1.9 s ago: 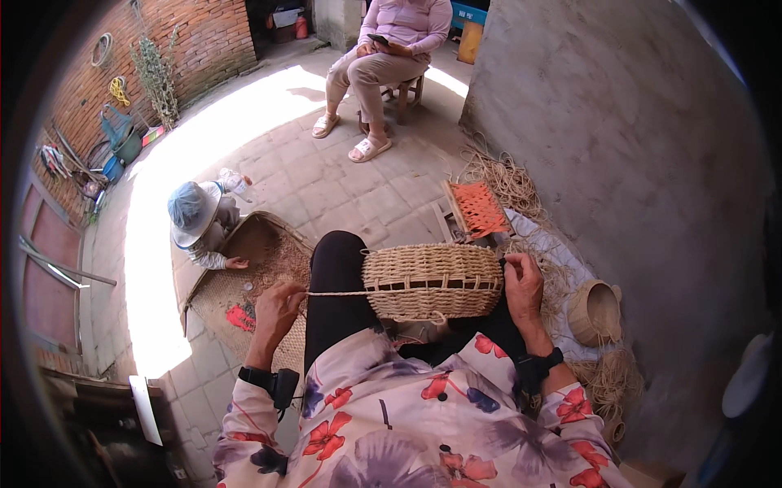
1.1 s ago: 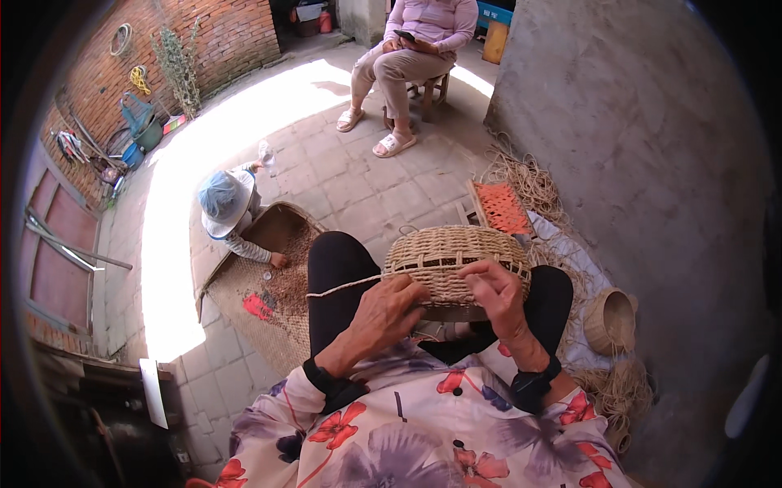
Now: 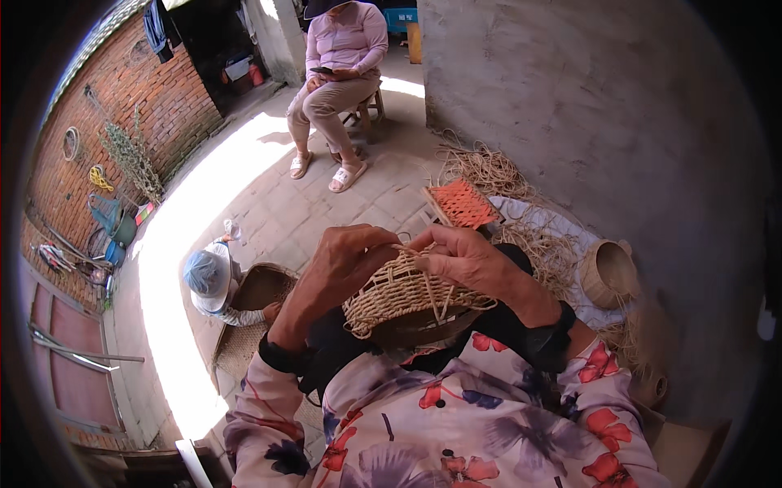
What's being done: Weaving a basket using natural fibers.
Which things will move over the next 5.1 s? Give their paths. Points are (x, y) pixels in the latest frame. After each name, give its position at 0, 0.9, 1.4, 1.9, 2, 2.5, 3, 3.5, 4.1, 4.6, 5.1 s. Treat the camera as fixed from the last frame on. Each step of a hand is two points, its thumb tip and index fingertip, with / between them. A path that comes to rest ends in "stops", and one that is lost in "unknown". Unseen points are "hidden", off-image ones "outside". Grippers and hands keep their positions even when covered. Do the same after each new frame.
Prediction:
woven straw basket with loop handles: (415, 296) (423, 296) (420, 292) (422, 293) (429, 293) (431, 289) (427, 289) (425, 292) (423, 292) (428, 292) (421, 299)
twisted fiber weaving cord: (422, 268) (411, 242) (509, 228) (497, 288) (469, 254) (466, 294) (472, 309) (469, 314) (472, 313) (478, 314) (428, 258)
left hand: (387, 253)/(390, 244) (393, 227)/(389, 225) (369, 255)/(377, 255) (406, 264)/(404, 271) (442, 265)/(437, 271) (435, 273)/(433, 269) (435, 276)/(434, 271) (438, 280)/(435, 277) (440, 277)/(433, 277) (444, 276)/(438, 268) (418, 264)/(414, 262)
right hand: (422, 263)/(414, 250) (434, 246)/(425, 257) (539, 219)/(532, 234) (506, 235)/(510, 219) (466, 253)/(464, 242) (481, 266)/(480, 263) (461, 266)/(463, 266) (456, 272)/(449, 282) (453, 274)/(449, 280) (469, 267)/(465, 260) (436, 263)/(433, 265)

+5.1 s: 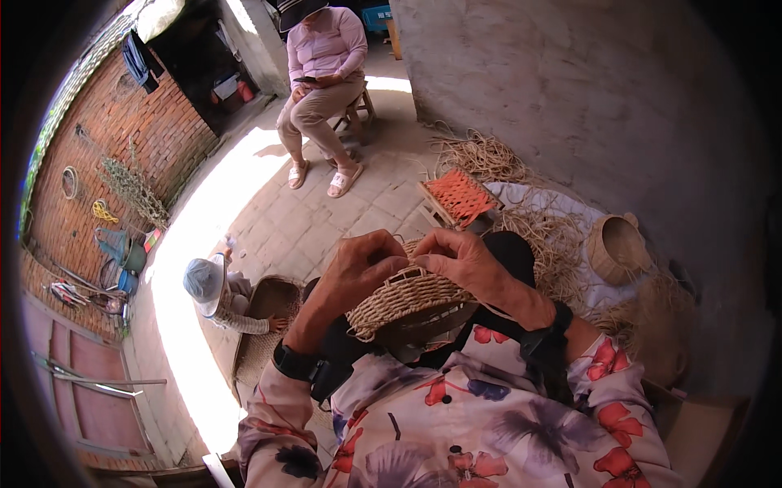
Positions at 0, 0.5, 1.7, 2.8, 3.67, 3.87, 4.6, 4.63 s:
woven straw basket with loop handles: (409, 298) (415, 289) (414, 287) (418, 290) (390, 301) (391, 301) (403, 294) (402, 295)
twisted fiber weaving cord: (412, 256) (419, 268) (412, 259) (289, 332) (350, 290) (346, 280) (386, 269) (386, 269)
left hand: (402, 263)/(399, 262) (396, 277)/(396, 271) (397, 281)/(396, 274) (218, 370)/(215, 363) (339, 299)/(342, 292) (340, 289)/(337, 281) (382, 298)/(383, 290) (382, 298)/(383, 290)
right hand: (421, 260)/(419, 262) (434, 267)/(436, 262) (418, 266)/(414, 254) (486, 251)/(483, 246) (352, 297)/(346, 290) (375, 276)/(376, 274) (413, 276)/(409, 270) (416, 275)/(411, 270)

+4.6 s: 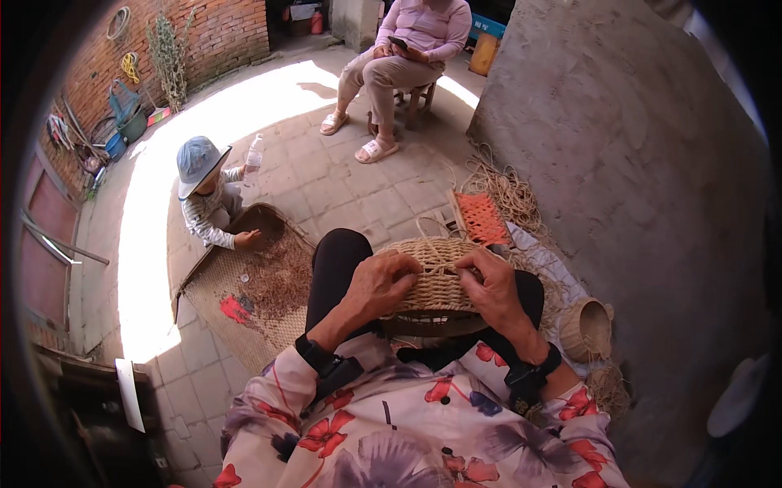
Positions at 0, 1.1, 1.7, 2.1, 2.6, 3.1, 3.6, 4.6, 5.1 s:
woven straw basket with loop handles: (436, 284) (440, 282) (442, 280) (444, 282) (446, 282) (450, 277) (438, 276) stops
twisted fiber weaving cord: (435, 254) (442, 247) (440, 261) (439, 254) (439, 261) (465, 261) (433, 261) (428, 267) (423, 264)
left hand: (412, 279)/(415, 271) (421, 276)/(423, 270) (425, 272)/(427, 268) (426, 271)/(426, 264) (422, 274)/(427, 267) (431, 271)/(429, 260) (413, 268)/(414, 260) (411, 275)/(410, 269) (414, 278)/(414, 274)
right hand: (460, 271)/(460, 265) (454, 273)/(452, 268) (449, 273)/(444, 260) (453, 277)/(435, 249) (454, 282)/(440, 239) (499, 251)/(494, 231) (445, 268)/(444, 260) (444, 272)/(441, 265) (432, 267)/(428, 260)

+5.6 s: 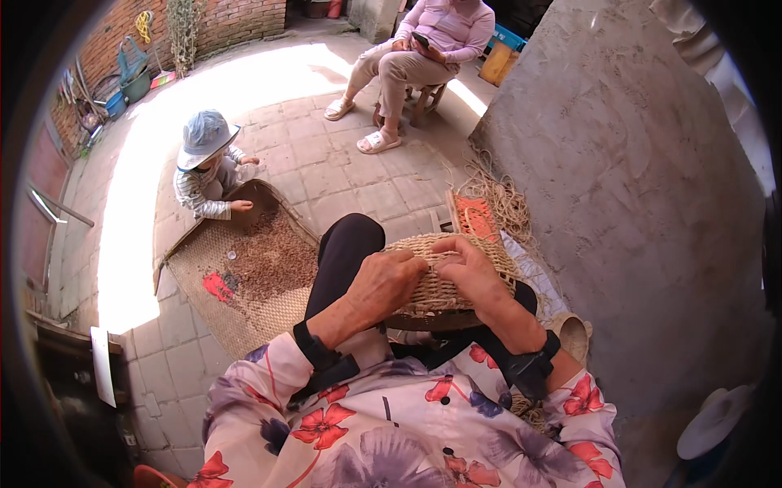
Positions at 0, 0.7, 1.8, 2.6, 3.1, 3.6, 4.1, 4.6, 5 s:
twisted fiber weaving cord: (431, 265) (339, 257) (342, 273) (368, 261) (531, 302) (473, 321) (469, 327) (456, 329) (465, 327)
left hand: (418, 275)/(420, 269) (283, 255)/(278, 256) (389, 318)/(383, 309) (430, 322)/(433, 317) (419, 311)/(421, 307) (464, 306)/(463, 295) (466, 290)/(463, 289) (446, 288)/(448, 283) (449, 288)/(452, 283)
right hand: (439, 268)/(433, 250) (530, 247)/(531, 232) (401, 298)/(405, 293) (483, 279)/(492, 280) (592, 284)/(587, 278) (483, 300)/(481, 299) (478, 303)/(475, 298) (485, 296)/(483, 298) (484, 293)/(485, 292)

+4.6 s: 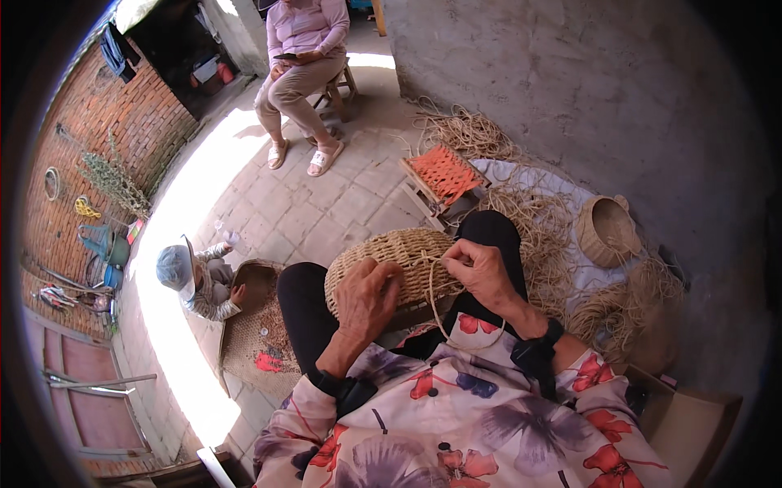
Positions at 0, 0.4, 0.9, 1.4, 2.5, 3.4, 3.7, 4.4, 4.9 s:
twisted fiber weaving cord: (435, 310) (439, 305) (433, 307) (444, 299) (375, 255) (419, 269) (389, 272) (395, 290) (450, 268)
left hand: (398, 279)/(396, 273) (401, 277)/(401, 271) (401, 275)/(400, 270) (400, 269)/(399, 266) (367, 261)/(365, 256) (378, 290)/(382, 279) (373, 282)/(373, 273) (368, 285)/(370, 277) (370, 283)/(368, 277)
right hand: (447, 261)/(448, 263) (441, 260)/(442, 258) (417, 257)/(423, 260) (416, 260)/(410, 275) (387, 263)/(386, 257) (410, 269)/(415, 267) (400, 272)/(404, 271) (389, 277)/(390, 291) (385, 282)/(390, 289)

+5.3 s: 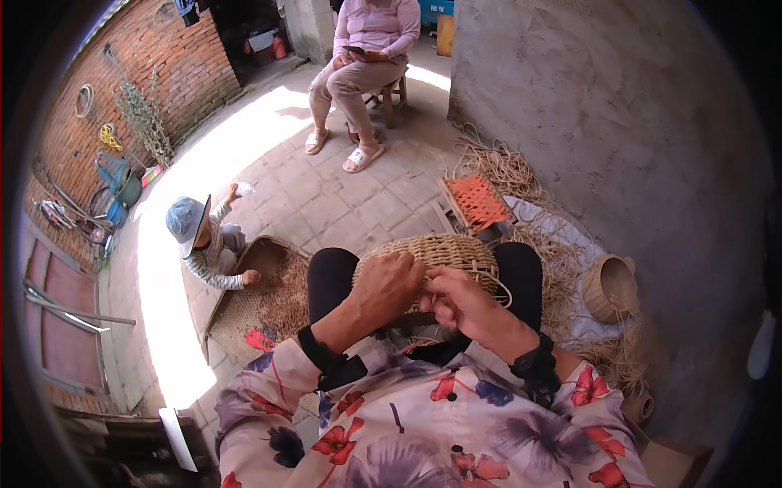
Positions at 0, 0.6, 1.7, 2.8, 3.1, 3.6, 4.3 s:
twisted fiber weaving cord: (491, 281) (304, 289) (393, 342) (422, 318) (416, 326) (411, 329) (426, 327)
left hand: (413, 280)/(409, 277) (249, 296)/(244, 298) (376, 288)/(375, 282) (409, 297)/(414, 284) (398, 290)/(397, 283) (404, 291)/(405, 280) (409, 286)/(411, 278)

